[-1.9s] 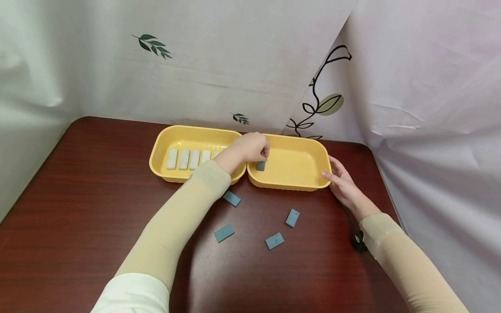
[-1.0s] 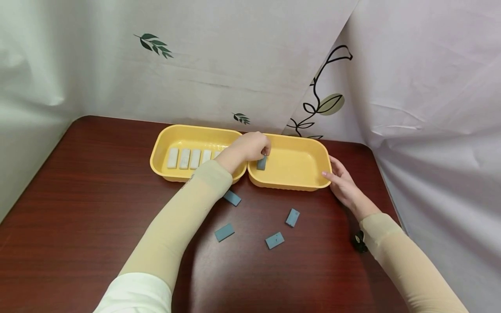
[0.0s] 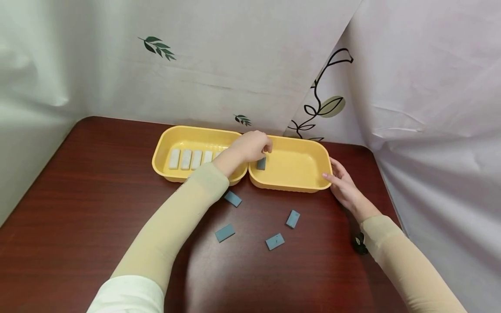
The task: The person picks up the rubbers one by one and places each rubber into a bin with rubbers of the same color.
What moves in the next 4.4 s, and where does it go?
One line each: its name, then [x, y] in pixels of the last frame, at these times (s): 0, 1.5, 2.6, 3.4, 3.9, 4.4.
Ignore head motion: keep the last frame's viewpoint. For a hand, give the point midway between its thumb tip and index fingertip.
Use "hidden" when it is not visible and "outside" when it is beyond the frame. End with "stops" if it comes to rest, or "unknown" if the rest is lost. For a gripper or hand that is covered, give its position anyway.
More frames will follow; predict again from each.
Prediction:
left hand: [264, 153] [239, 184] [232, 203] [237, 205] stops

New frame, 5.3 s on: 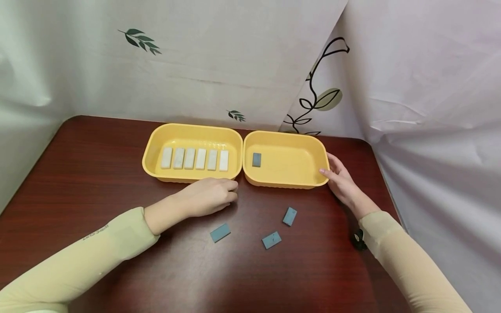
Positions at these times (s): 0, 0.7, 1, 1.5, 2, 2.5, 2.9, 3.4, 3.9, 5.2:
blue-gray rectangular rubber: hidden [242, 188] [246, 180] [259, 165] [269, 160] stops
left hand: [227, 203] [242, 192] [245, 179] [258, 162] [270, 156] [268, 154] [269, 155] [266, 156] [267, 154] [261, 154]

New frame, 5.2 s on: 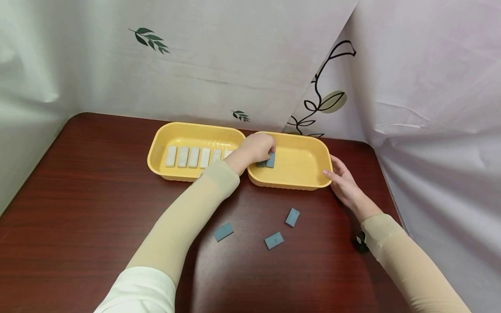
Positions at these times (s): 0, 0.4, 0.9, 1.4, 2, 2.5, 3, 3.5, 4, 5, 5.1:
left hand: [265, 154] [268, 158] [267, 162] [268, 162] [268, 163] [270, 161] [270, 152] [259, 161] [251, 184] [228, 228] [227, 230]

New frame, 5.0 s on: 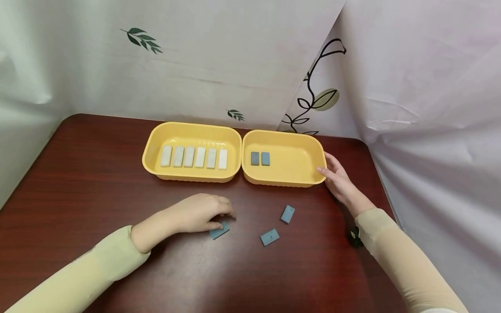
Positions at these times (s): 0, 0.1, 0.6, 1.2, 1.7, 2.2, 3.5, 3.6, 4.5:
blue-gray rectangular rubber: [219, 230] [219, 230] [220, 231] [220, 231] [219, 232] [222, 234] [254, 193] [256, 190] [272, 164]
left hand: [224, 226] [223, 227] [220, 231] [219, 233] [217, 237] [219, 239] [253, 197] [255, 192] [272, 161]

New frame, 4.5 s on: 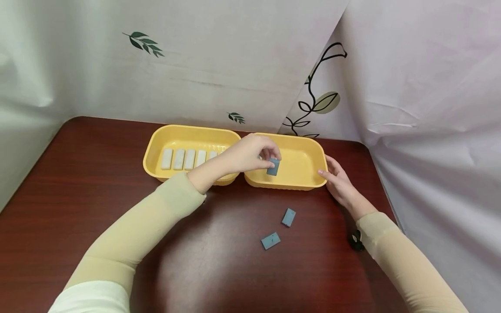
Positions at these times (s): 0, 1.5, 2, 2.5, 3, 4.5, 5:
blue-gray rectangular rubber: [273, 167] [280, 159] stops
left hand: [273, 164] [280, 154] [278, 156] stops

